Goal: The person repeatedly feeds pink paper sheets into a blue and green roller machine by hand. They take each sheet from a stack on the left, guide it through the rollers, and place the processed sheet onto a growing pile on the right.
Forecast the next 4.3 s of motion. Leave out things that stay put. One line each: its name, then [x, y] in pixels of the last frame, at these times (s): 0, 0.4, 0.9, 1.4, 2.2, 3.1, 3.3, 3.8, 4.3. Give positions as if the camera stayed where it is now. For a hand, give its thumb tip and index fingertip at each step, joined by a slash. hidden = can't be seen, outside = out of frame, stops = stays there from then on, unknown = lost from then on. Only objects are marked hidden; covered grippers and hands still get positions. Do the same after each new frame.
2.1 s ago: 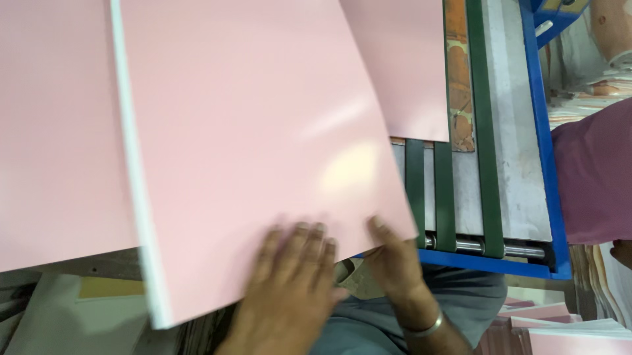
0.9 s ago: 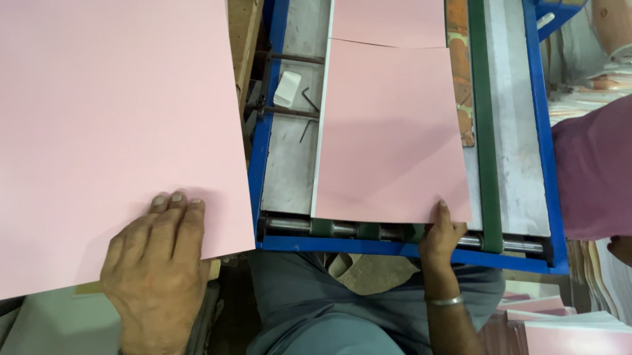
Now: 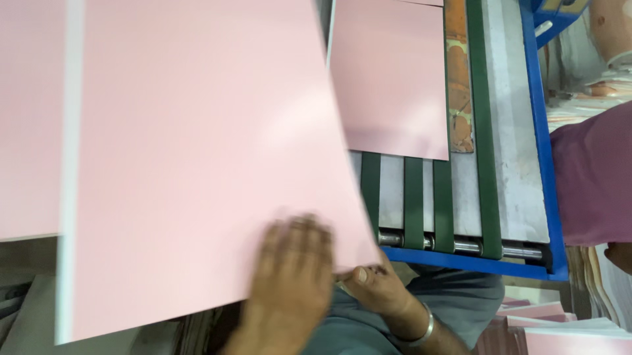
pink paper sheet: [202, 148] [344, 129] [395, 174] [389, 141] [420, 18] stops
pink paper sheet: [30, 118] [30, 118] [104, 102] [119, 124] [116, 111] [419, 153] [394, 180] [398, 148] [390, 101]
pink paper sheet: hidden hidden hidden hidden [212, 200] [180, 95] [187, 98] [154, 106] [133, 109]
left hand: [318, 270]/[321, 228] [228, 223]/[199, 175] [182, 184]/[165, 162] [220, 240]/[216, 213] [129, 260]/[132, 213] [218, 235]/[209, 201] [213, 234]/[205, 199] [174, 267]/[166, 227] [176, 275]/[169, 229]
right hand: [352, 252]/[334, 224] [433, 201]/[435, 191] [453, 254]/[457, 245] [443, 216]/[447, 210] [402, 212]/[389, 203] [461, 227]/[466, 219] [445, 260]/[446, 250] [443, 222]/[441, 217] [436, 161]/[439, 156]

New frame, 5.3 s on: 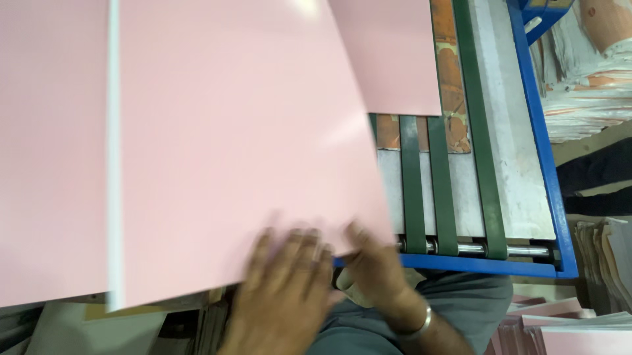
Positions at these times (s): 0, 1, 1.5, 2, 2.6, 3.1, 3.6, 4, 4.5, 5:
pink paper sheet: [242, 133] [388, 130] [398, 31] [398, 31] [398, 31] [398, 31] [398, 31] hidden hidden hidden
pink paper sheet: [54, 148] [121, 144] [138, 142] [256, 147] [394, 171] [391, 154] [386, 109] [396, 70] stops
pink paper sheet: hidden hidden hidden [86, 121] [138, 133] [135, 141] [118, 140] [133, 150] [312, 144] [390, 171]
pink paper sheet: hidden hidden hidden hidden hidden hidden hidden hidden [99, 150] [115, 150]
left hand: [341, 293]/[322, 244] [204, 254]/[197, 234] [206, 281]/[191, 240] [341, 294]/[330, 250] [207, 255]/[198, 230] [207, 257]/[199, 240] [197, 282]/[190, 241] [223, 275]/[222, 221] [247, 271]/[221, 233] [201, 275]/[189, 241]
right hand: [356, 229]/[342, 217] [440, 193]/[447, 192] [416, 200]/[405, 194] [348, 261]/[333, 232] [457, 241]/[464, 228] [448, 226]/[446, 222] [431, 195]/[419, 191] [373, 243]/[353, 222] [423, 200]/[418, 190] [457, 246]/[461, 237]

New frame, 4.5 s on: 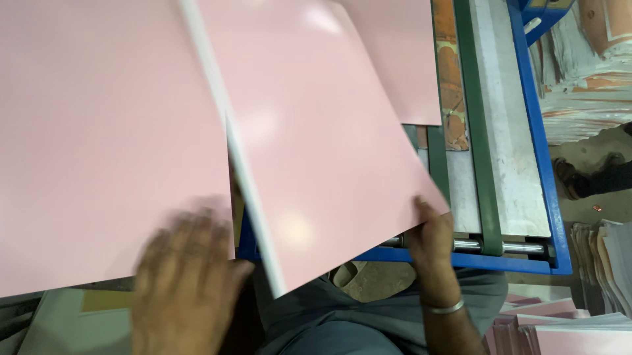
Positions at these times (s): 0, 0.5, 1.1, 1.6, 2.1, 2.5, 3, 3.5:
pink paper sheet: [311, 138] [388, 167] [381, 129] [374, 34] stops
pink paper sheet: [104, 138] [120, 138] [124, 148] [110, 140] [283, 120] [387, 157] [383, 172] [382, 123]
pink paper sheet: hidden hidden hidden [213, 215] [213, 215] [116, 135] [125, 145] [121, 144]
left hand: [246, 261]/[221, 223] [201, 264]/[190, 231] [192, 254]/[185, 239] [145, 281]/[144, 228] [293, 283]/[267, 236] [202, 244]/[202, 220] [201, 244]/[193, 229] [209, 259]/[201, 227]
right hand: [420, 197]/[415, 187] [453, 244]/[457, 235] [434, 197]/[438, 193] [396, 216]/[384, 205] [397, 208]/[390, 197] [451, 226]/[453, 219] [444, 255]/[445, 248] [421, 199]/[412, 200]

